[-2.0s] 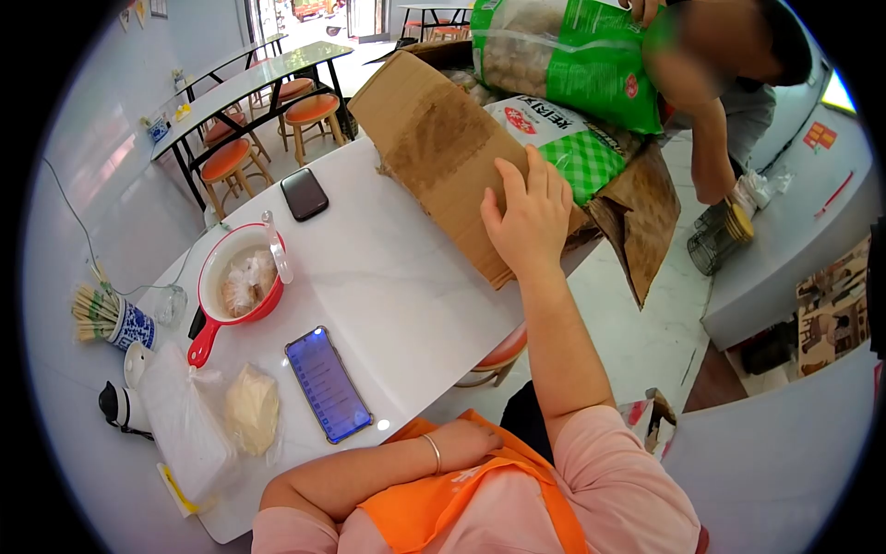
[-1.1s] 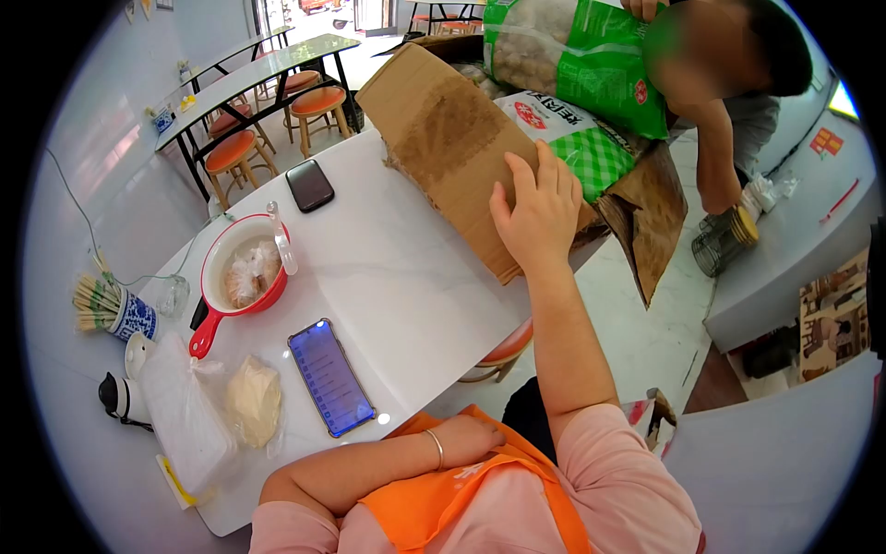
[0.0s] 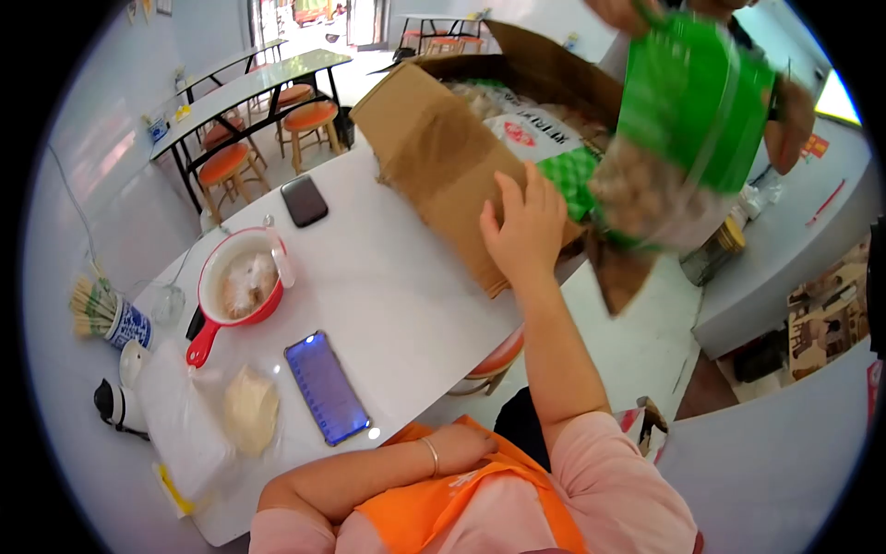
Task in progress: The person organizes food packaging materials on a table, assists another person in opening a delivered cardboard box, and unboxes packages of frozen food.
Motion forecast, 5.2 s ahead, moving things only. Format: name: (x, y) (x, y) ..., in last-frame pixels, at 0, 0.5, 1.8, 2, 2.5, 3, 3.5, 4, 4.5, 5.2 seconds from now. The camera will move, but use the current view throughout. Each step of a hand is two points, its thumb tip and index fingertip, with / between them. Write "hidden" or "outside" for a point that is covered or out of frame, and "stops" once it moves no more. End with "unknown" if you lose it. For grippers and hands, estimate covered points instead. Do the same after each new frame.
left hand: (480, 451)/(489, 448) (487, 461)/(486, 450) (486, 378)/(522, 414) (488, 385)/(520, 416) (507, 411)/(525, 435) (502, 421)/(518, 445) (493, 401)/(514, 424) (467, 384)/(493, 405) (485, 402)/(506, 420) (507, 424)/(520, 439)
right hand: (493, 200)/(503, 172) (526, 364)/(523, 340) (382, 436)/(369, 413) (403, 437)/(389, 419) (298, 522)/(266, 502) (301, 515)/(273, 484) (316, 511)/(283, 482) (584, 462)/(600, 451) (341, 497)/(342, 486) (297, 504)/(265, 472)

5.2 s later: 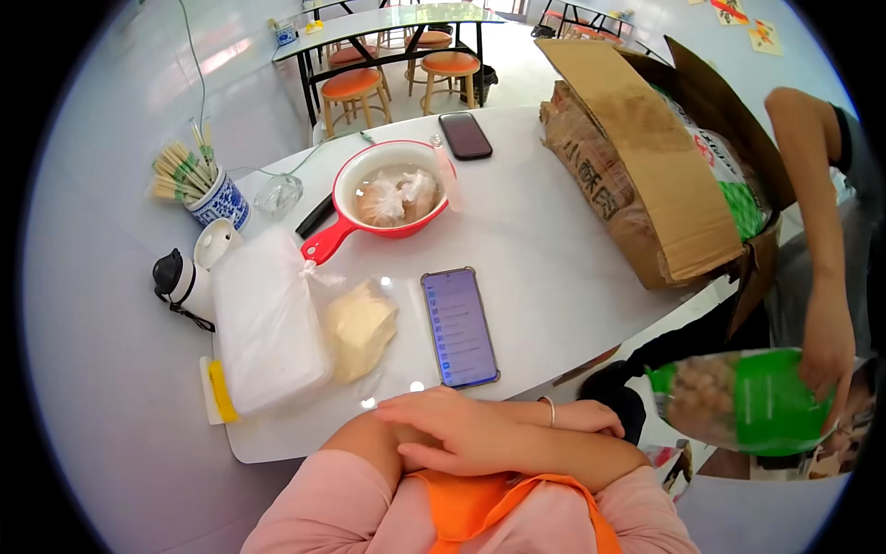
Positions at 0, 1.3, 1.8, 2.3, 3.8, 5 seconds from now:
left hand: (622, 416)/(621, 434) (568, 315)/(601, 329) (565, 317)/(601, 324) (612, 327)/(639, 351) (786, 268)/(789, 242) (753, 259)/(759, 247)
right hand: (406, 451)/(379, 406) (852, 346)/(689, 465) (795, 350)/(757, 387) (786, 444)/(645, 526) (810, 316)/(809, 307) (760, 152)/(756, 133)

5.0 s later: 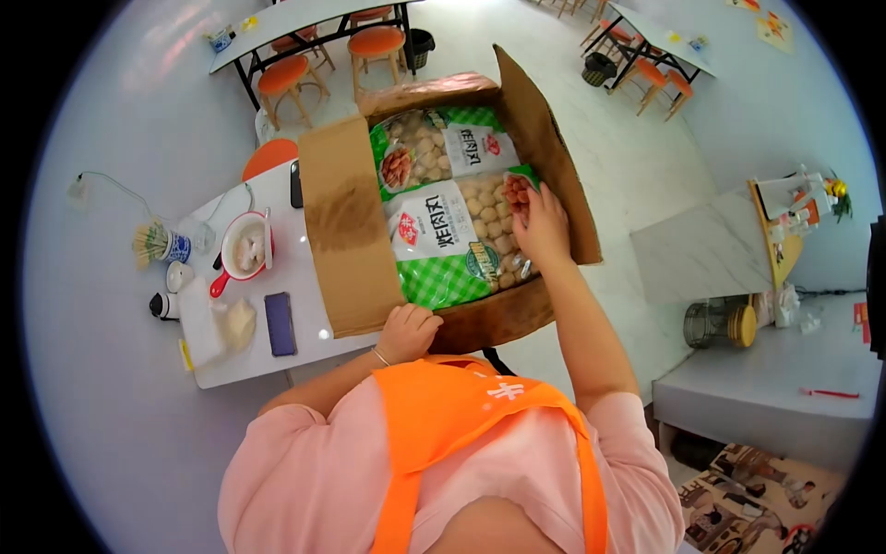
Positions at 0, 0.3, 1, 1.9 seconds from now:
green and white bag of frozen meatballs: (464, 235) (464, 235) (451, 236) (535, 227)
left hand: (434, 326)/(437, 320) (436, 327)/(438, 319) (431, 327)/(436, 319) (471, 340)/(458, 271)
right hand: (518, 212)/(527, 185) (398, 204)/(392, 181) (390, 196)/(395, 187) (573, 124)/(570, 127)

